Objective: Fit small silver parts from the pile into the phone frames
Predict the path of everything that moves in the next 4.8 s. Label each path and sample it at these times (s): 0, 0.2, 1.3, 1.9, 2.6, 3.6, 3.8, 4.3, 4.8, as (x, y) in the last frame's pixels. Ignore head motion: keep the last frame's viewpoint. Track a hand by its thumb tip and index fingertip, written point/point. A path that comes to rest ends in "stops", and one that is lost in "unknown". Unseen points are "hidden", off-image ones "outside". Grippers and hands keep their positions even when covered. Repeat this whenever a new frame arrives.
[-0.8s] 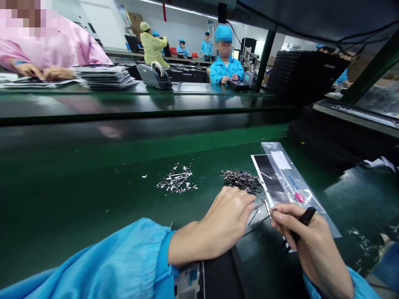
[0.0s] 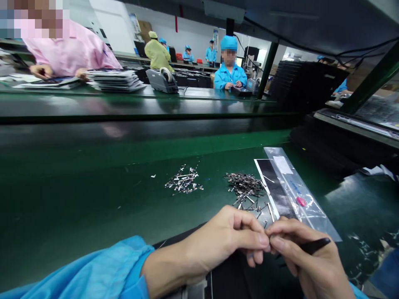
black tweezers: (305, 248) (302, 248) (298, 252) (307, 255) (280, 250) hidden hidden hidden hidden
small thin silver-black strip: (269, 241) (265, 236) (259, 247) (252, 249) (238, 248) outside outside (178, 295) hidden
left hand: (281, 247)/(270, 254) (268, 240)/(265, 253) (250, 249)/(251, 257) (257, 230)/(256, 253) (224, 246)/(228, 263) (163, 261)/(156, 281) (181, 263)/(174, 282) (181, 260)/(177, 283) (175, 267)/(175, 294)
right hand: (272, 241)/(265, 232) (269, 239)/(264, 240) (264, 241)/(260, 257) (267, 244)/(268, 258) (243, 242)/(245, 255) unknown

